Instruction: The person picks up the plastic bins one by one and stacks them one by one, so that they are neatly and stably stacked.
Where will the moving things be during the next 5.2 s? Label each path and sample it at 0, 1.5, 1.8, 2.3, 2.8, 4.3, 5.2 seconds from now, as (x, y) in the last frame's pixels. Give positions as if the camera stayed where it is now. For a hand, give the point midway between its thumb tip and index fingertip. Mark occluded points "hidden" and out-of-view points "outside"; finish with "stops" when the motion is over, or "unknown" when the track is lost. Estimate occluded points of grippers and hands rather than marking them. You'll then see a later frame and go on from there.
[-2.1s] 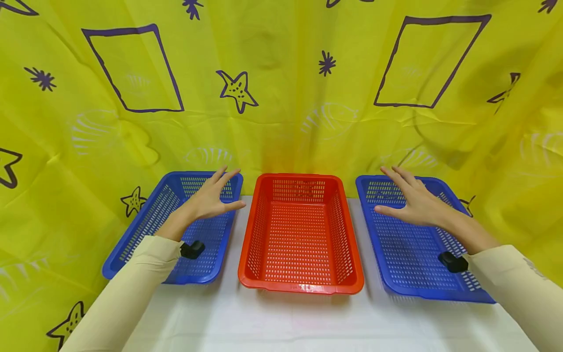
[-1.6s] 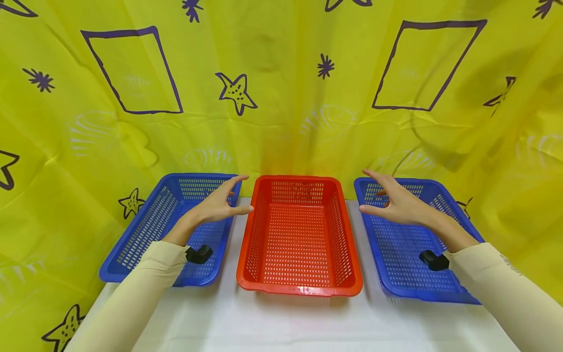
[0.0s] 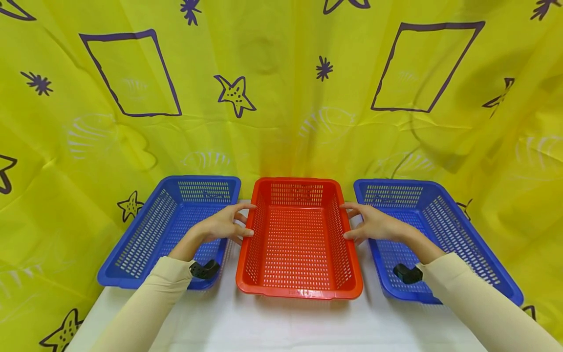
red plastic basket: (298, 240) (299, 238) (300, 234) (304, 224) (293, 221) (182, 210) (171, 213)
left hand: (259, 220) (256, 220) (255, 215) (255, 200) (243, 197) (133, 193) (124, 197)
right hand: (346, 221) (348, 221) (353, 215) (362, 202) (351, 198) (242, 189) (226, 194)

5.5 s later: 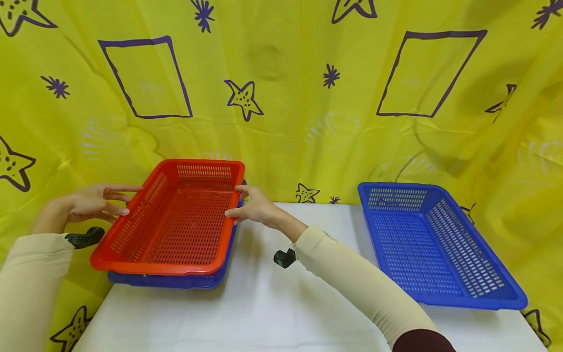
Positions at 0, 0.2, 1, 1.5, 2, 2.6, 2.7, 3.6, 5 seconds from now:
red plastic basket: (182, 218) (183, 221) (186, 230) (187, 231) (188, 233) (187, 233) (188, 233) (188, 233) (201, 235)
blue plastic basket: (186, 236) (186, 236) (186, 236) (186, 236) (186, 236) (186, 236) (186, 236) (188, 237) (202, 238)
left hand: (140, 202) (142, 206) (146, 216) (146, 216) (147, 215) (150, 216) (152, 216) (154, 217) (164, 220)
right hand: (233, 201) (234, 204) (234, 213) (233, 213) (232, 213) (231, 214) (231, 214) (234, 216) (247, 218)

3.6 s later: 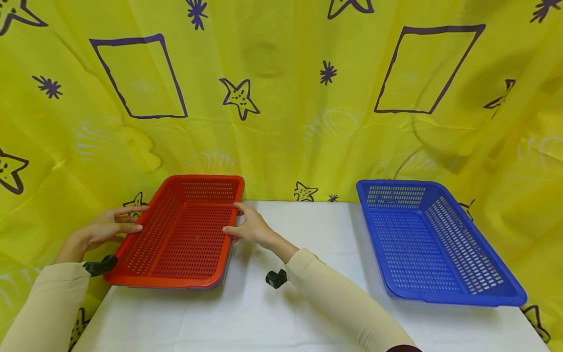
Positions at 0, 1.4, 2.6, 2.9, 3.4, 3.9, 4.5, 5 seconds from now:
red plastic basket: (185, 234) (199, 235) (251, 238) (270, 240) (295, 241) (301, 241) stops
blue plastic basket: (185, 238) (198, 239) (250, 242) (270, 244) (295, 245) (301, 245) stops
left hand: (151, 218) (161, 221) (212, 224) (230, 225) (255, 224) (261, 224) (257, 205) (264, 177)
right hand: (231, 216) (245, 218) (300, 222) (319, 223) (345, 225) (351, 225) (353, 214) (359, 191)

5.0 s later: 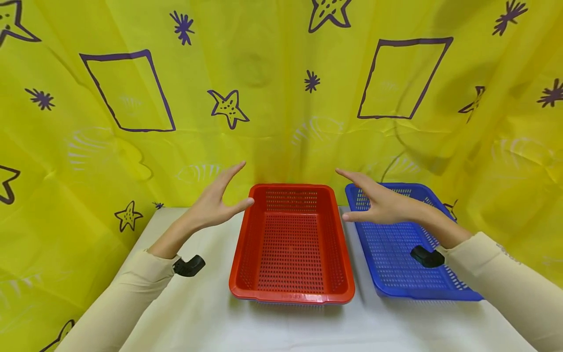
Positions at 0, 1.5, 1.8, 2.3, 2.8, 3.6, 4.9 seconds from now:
left hand: (254, 182) (345, 191) (369, 197) (383, 199) (372, 201) (368, 221) (367, 220)
right hand: (344, 193) (425, 190) (442, 193) (450, 203) (455, 213) (452, 218) (456, 218)

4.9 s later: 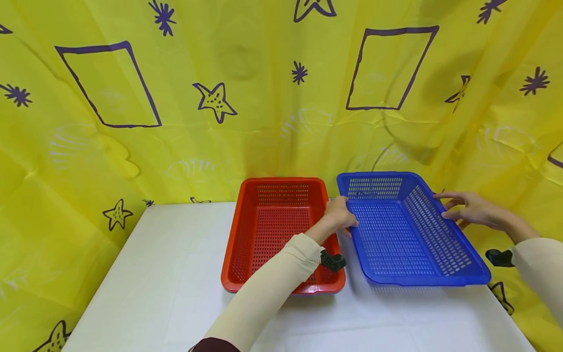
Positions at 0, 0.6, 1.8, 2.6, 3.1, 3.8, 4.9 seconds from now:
blue plastic basket: (400, 229) (403, 222) (411, 208) (358, 203) (316, 206) (290, 213) (283, 230)
left hand: (357, 212) (355, 199) (353, 180) (301, 178) (263, 184) (240, 191) (238, 208)
right hand: (443, 207) (447, 199) (463, 178) (413, 173) (372, 176) (347, 182) (333, 203)

